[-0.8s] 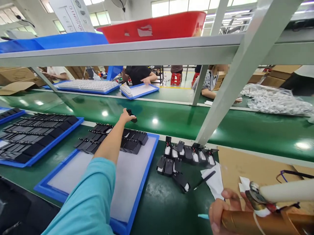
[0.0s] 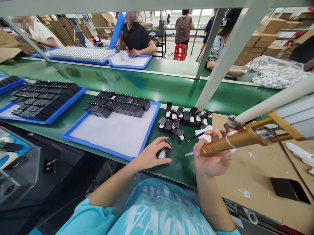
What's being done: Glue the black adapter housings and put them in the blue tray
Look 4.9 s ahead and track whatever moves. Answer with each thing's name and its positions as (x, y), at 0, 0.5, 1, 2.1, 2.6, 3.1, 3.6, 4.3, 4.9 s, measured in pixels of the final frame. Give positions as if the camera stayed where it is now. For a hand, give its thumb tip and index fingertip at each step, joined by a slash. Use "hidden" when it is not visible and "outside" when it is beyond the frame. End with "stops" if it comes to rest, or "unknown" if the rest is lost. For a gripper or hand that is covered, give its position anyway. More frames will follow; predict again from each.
gold glue dispenser with blue tip: (238, 141) (224, 135) (223, 136) (217, 137) (227, 135) (232, 136) stops
black adapter housing: (163, 153) (164, 153) (165, 158) (169, 156) (164, 148) (170, 152) (170, 153) (161, 151) (112, 112)
left hand: (169, 159)/(171, 149) (167, 157)/(164, 148) (169, 162)/(167, 152) (174, 160)/(173, 149) (171, 151)/(172, 143) (168, 153)/(175, 141) (174, 156)/(176, 149) (158, 139)/(165, 140) (114, 115)/(109, 107)
right hand: (231, 151)/(219, 133) (218, 147)/(205, 126) (217, 147)/(199, 136) (215, 150)/(199, 130) (228, 146)/(214, 128) (231, 147)/(218, 129) (230, 148)/(217, 130) (230, 146)/(219, 129) (230, 147)/(220, 129)

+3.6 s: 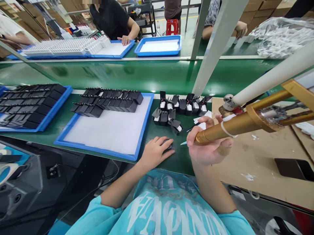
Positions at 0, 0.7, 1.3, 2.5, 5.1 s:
black adapter housing: (168, 146) (158, 145) (104, 111) (101, 112) (101, 112)
black adapter housing: (156, 116) (156, 116) (156, 116) (159, 149) hidden
left hand: (172, 149)/(174, 141) (153, 135)/(161, 134) (105, 113)/(97, 105) (160, 158)/(166, 142) unknown

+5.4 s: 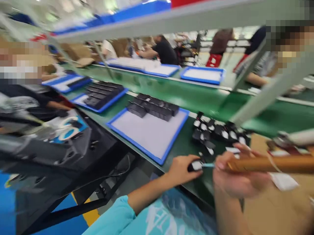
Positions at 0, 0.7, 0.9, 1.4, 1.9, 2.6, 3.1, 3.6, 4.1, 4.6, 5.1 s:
gold glue dispenser with blue tip: hidden (288, 171) (288, 171) (288, 169) (302, 173) (306, 175) (306, 174) (301, 174) (298, 174) (301, 174) (301, 173)
black adapter housing: (195, 166) (206, 172) (206, 171) (195, 164) (200, 159) (205, 163) (199, 160) (194, 157) (152, 115) stops
black adapter housing: (198, 122) (198, 122) (198, 122) (198, 122) (198, 122) (198, 122) (198, 122) (198, 122) (198, 122) (198, 122) (189, 117)
left hand: (203, 176)/(202, 161) (209, 178)/(208, 165) (208, 177)/(206, 164) (196, 170)/(197, 158) (196, 161)/(201, 155) (200, 165)/(204, 162) (199, 164)/(200, 160) (186, 149)/(190, 146) (154, 117)/(152, 112) (179, 124)/(180, 112) (190, 128)/(190, 111)

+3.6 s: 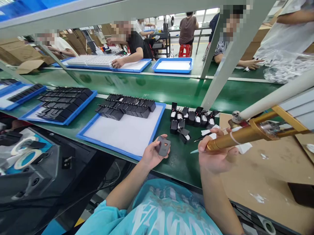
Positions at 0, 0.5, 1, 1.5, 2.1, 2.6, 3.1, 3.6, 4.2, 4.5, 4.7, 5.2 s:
gold glue dispenser with blue tip: (238, 137) (237, 138) (238, 137) (238, 137) (238, 138) (229, 137) (227, 138) (225, 138) (224, 138) (224, 138) (227, 137) (237, 137)
black adapter housing: (163, 147) (124, 115) stops
black adapter housing: (174, 112) (174, 112) (174, 112) (162, 109) (174, 148) (168, 152) (172, 157) (171, 156) (177, 156) (177, 156) (172, 152) (174, 147)
left hand: (161, 140)/(166, 137) (129, 117)/(126, 112) (155, 118)/(153, 106) (165, 119)/(162, 104) (171, 154)/(183, 148) (171, 156)/(168, 148) (174, 161)/(172, 153) (175, 160)/(171, 152) (183, 161)/(179, 150) (182, 160)/(179, 149) (175, 157)/(174, 147) (179, 149)/(179, 140)
right hand: (236, 147)/(228, 130) (234, 148)/(227, 130) (234, 147)/(223, 133) (234, 149)/(225, 134) (233, 148)/(224, 134) (222, 147)/(212, 129) (219, 149)/(203, 135) (219, 150)/(208, 128) (217, 151)/(201, 136) (219, 150)/(205, 129) (224, 148)/(210, 128) (232, 148)/(221, 130)

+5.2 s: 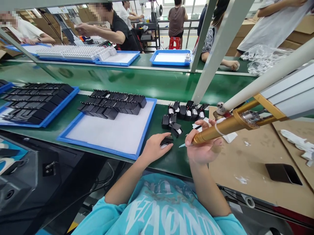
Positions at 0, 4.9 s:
gold glue dispenser with blue tip: (224, 128) (230, 127)
left hand: (171, 144)/(171, 134) (156, 155)/(160, 152)
right hand: (220, 138)/(210, 122) (225, 135)/(220, 122)

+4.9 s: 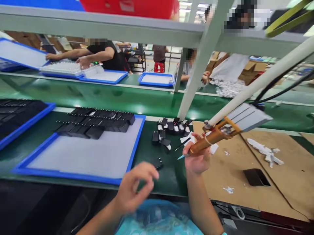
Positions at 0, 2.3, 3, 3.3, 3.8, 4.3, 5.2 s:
gold glue dispenser with blue tip: (210, 140) (209, 142) (206, 142) (207, 142) (208, 142) (208, 141) (195, 139)
black adapter housing: (157, 164) (99, 127) (99, 133) stops
black adapter housing: hidden (151, 108) (146, 103) (148, 102) (149, 162) (148, 163) (152, 166)
left hand: (148, 176)/(151, 172) (103, 134)/(101, 121) (150, 112)/(143, 98) (149, 111)/(141, 95) (147, 173)/(154, 148) (144, 160)/(146, 152) (158, 170)/(153, 164)
right hand: (207, 147)/(202, 136) (207, 148)/(202, 135) (206, 149)/(200, 137) (205, 149)/(200, 138) (206, 151)/(200, 137) (204, 149)/(200, 136) (191, 149)/(180, 135)

